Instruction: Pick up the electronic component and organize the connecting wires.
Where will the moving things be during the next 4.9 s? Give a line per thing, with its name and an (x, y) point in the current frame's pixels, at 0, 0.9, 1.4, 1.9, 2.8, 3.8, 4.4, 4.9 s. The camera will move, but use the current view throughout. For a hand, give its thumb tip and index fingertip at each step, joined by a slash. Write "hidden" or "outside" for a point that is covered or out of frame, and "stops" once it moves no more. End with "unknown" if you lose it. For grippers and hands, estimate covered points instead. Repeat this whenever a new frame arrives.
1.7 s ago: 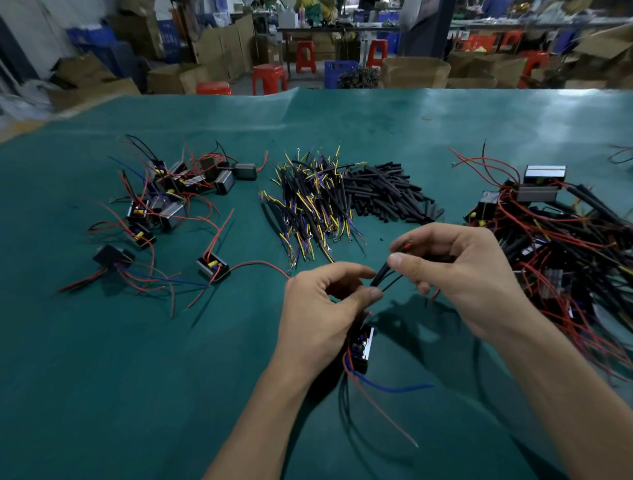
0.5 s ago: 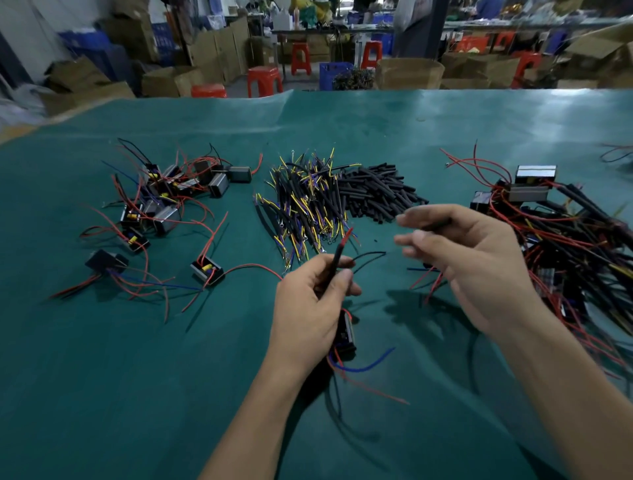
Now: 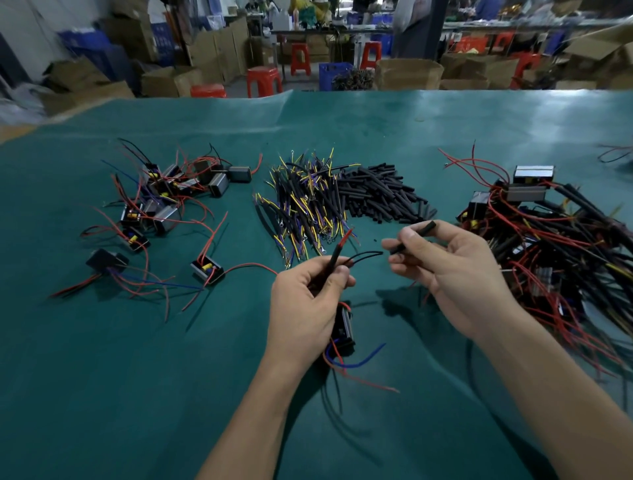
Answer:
black and silver electronic module with wires: (342, 329) (343, 329) (348, 336) (357, 335) (356, 336) (345, 333) stops
short black heat-shrink sleeve: (330, 265) (335, 266) (346, 267) (351, 267) (343, 275) (326, 263) (314, 267) (313, 270)
short black heat-shrink sleeve: (413, 238) (404, 240) (379, 258) (365, 260) (365, 259) hidden (325, 269) (326, 269)
black cable with yellow and purple wires: hidden hidden hidden hidden hidden (350, 214) (402, 262) (430, 223)
left hand: (344, 266)/(354, 262) (346, 269)/(356, 266) (359, 280)/(364, 251) (360, 279)/(374, 266) (355, 278)/(370, 279) (324, 279)/(345, 269) stops
right hand: (405, 231)/(405, 235) (401, 230)/(397, 234) (369, 257)/(366, 255) (378, 248)/(372, 251) (382, 242)/(382, 246) (353, 222)/(352, 226) (391, 264)/(378, 242) (417, 219)/(408, 245)

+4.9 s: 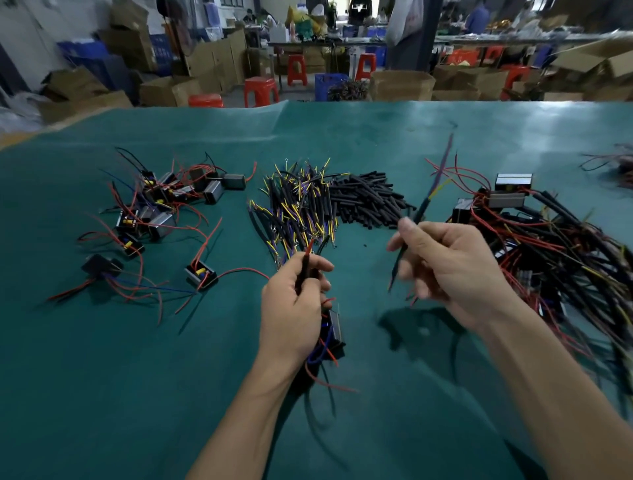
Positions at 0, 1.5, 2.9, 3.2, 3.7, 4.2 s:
black and silver electronic module with wires: (330, 335) (335, 336) (334, 352) (333, 357) stops
short black heat-shrink sleeve: (303, 273) (309, 274) (303, 279) (307, 282) (307, 282) (316, 287)
black cable with yellow and purple wires: (412, 228) (366, 315) (347, 341) (348, 349) (347, 348) (323, 362)
left hand: (311, 284)/(332, 272) (318, 288)/(337, 260) (330, 263)/(336, 261) (339, 267)/(347, 270) (336, 268)/(343, 271) (344, 274)/(355, 273)
right hand: (400, 224)/(392, 249) (363, 263)/(367, 259) (336, 275)/(348, 275) (346, 281)/(357, 267) (365, 278)/(359, 268) (351, 268)/(347, 264)

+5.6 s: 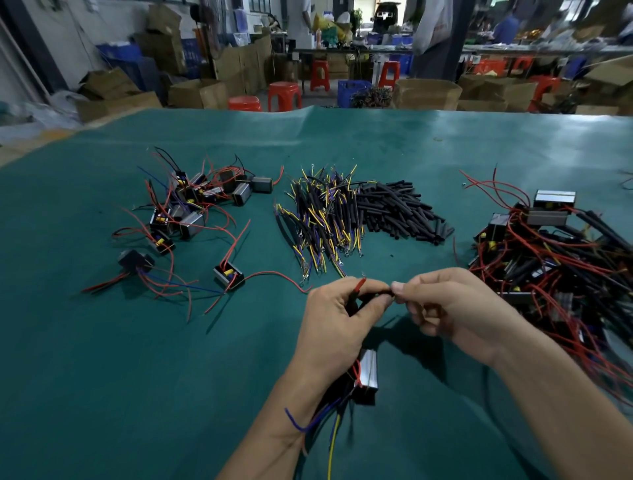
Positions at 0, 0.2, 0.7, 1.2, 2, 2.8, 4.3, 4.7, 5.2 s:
black and silver electronic module with wires: (366, 376) (366, 376) (363, 373) (366, 374) (360, 368) (365, 371) (361, 363) stops
short black heat-shrink sleeve: (351, 302) (349, 301) (342, 296) (347, 299) (337, 292) (342, 294) (322, 286) (333, 290) (347, 295)
black cable with yellow and purple wires: (344, 386) (347, 384) (345, 377) (346, 380) (344, 377) (348, 379) (349, 358) (352, 361) (351, 363)
left hand: (388, 296)/(395, 289) (385, 295)/(393, 290) (377, 286)/(385, 284) (381, 292)/(389, 287) (373, 285)/(378, 286) (383, 286)/(390, 287) (356, 274)/(353, 259) (355, 271)/(371, 287) (369, 281)/(382, 277)
right hand: (389, 292)/(404, 307) (389, 293)/(396, 300) (383, 288)/(387, 281) (392, 290)/(396, 298) (385, 290)/(386, 287) (387, 290)/(396, 299) (393, 274)/(390, 270) (386, 279)/(384, 277) (392, 272)/(386, 272)

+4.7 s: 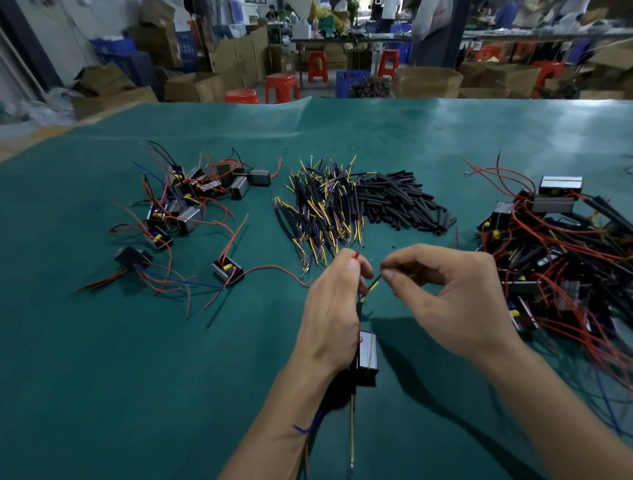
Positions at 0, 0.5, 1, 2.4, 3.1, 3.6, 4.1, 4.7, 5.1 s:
short black heat-shrink sleeve: (334, 283) (348, 288) (347, 287) (345, 289) (350, 291) (350, 291) (340, 290) (353, 298) (359, 296)
black cable with yellow and purple wires: (354, 354) (353, 357) (355, 358) (352, 366) (353, 367) (352, 368) (350, 356) (473, 336) (477, 336)
left hand: (355, 263)/(373, 280) (370, 273)/(383, 269) (376, 271)/(383, 275) (372, 276)/(378, 273) (376, 280)/(382, 275) (375, 279)/(381, 277) (361, 270)/(375, 267) (376, 283)/(380, 276) (386, 289)/(387, 283)
right hand: (388, 271)/(385, 269) (393, 264)/(388, 264) (388, 273)/(385, 270) (385, 278)/(382, 265) (388, 279)/(387, 286) (381, 276)/(385, 286) (378, 263)/(381, 265) (406, 280)/(404, 279) (407, 285)/(405, 284)

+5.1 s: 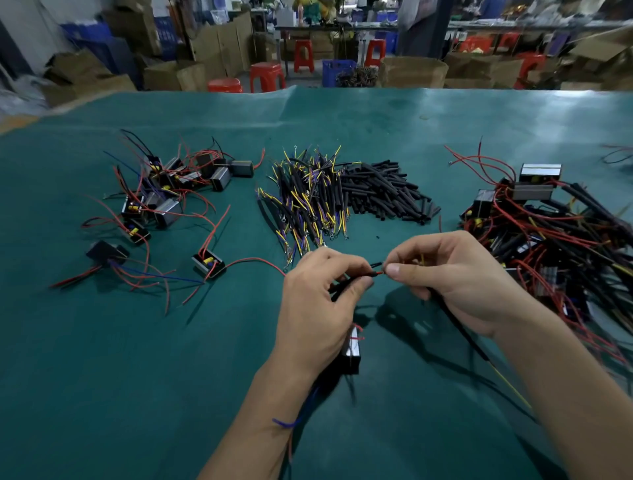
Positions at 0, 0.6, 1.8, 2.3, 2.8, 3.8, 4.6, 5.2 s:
short black heat-shrink sleeve: (341, 287) (346, 289) (356, 283) (383, 291) (381, 286) (380, 291) (392, 285) (400, 290)
short black heat-shrink sleeve: hidden hidden (377, 274) hidden hidden (387, 284) (389, 279) (390, 285)
black cable with yellow and purple wires: (457, 323) (458, 329) (465, 324) (481, 332) (474, 329) (476, 329) (488, 330) (482, 328)
left hand: (368, 278)/(370, 273) (374, 280)/(377, 274) (364, 283)/(373, 275) (380, 292)/(388, 288) (375, 289)/(384, 286) (381, 293)/(384, 286) (364, 300)/(375, 288) (371, 299)/(365, 291)
right hand: (389, 274)/(387, 273) (379, 273)/(387, 285) (394, 284)/(399, 280) (411, 303)/(409, 295) (400, 292)/(399, 285) (399, 306)/(400, 289) (395, 274)/(402, 284) (389, 285)/(394, 283)

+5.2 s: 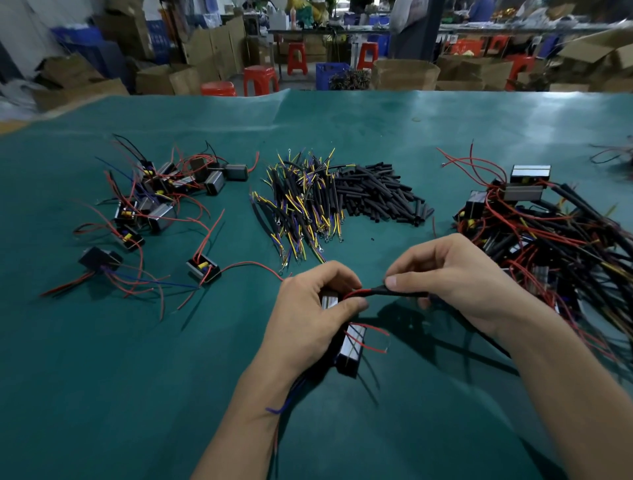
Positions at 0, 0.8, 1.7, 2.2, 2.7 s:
black and silver electronic module with wires: (350, 348) (349, 345) (345, 340) (344, 339) (344, 334)
short black heat-shrink sleeve: (394, 292) (389, 286) (389, 287) (387, 282) (385, 282)
black cable with yellow and purple wires: (475, 329) (486, 323) (492, 335) (486, 325) (487, 326)
left hand: (366, 302)/(360, 293) (350, 293)/(363, 283) (340, 288)/(363, 281) (338, 288)/(359, 281) (335, 286)/(355, 278)
right hand: (383, 287)/(388, 286) (410, 288)/(407, 268) (413, 290)/(410, 275) (409, 277)/(415, 265) (401, 283)/(399, 278)

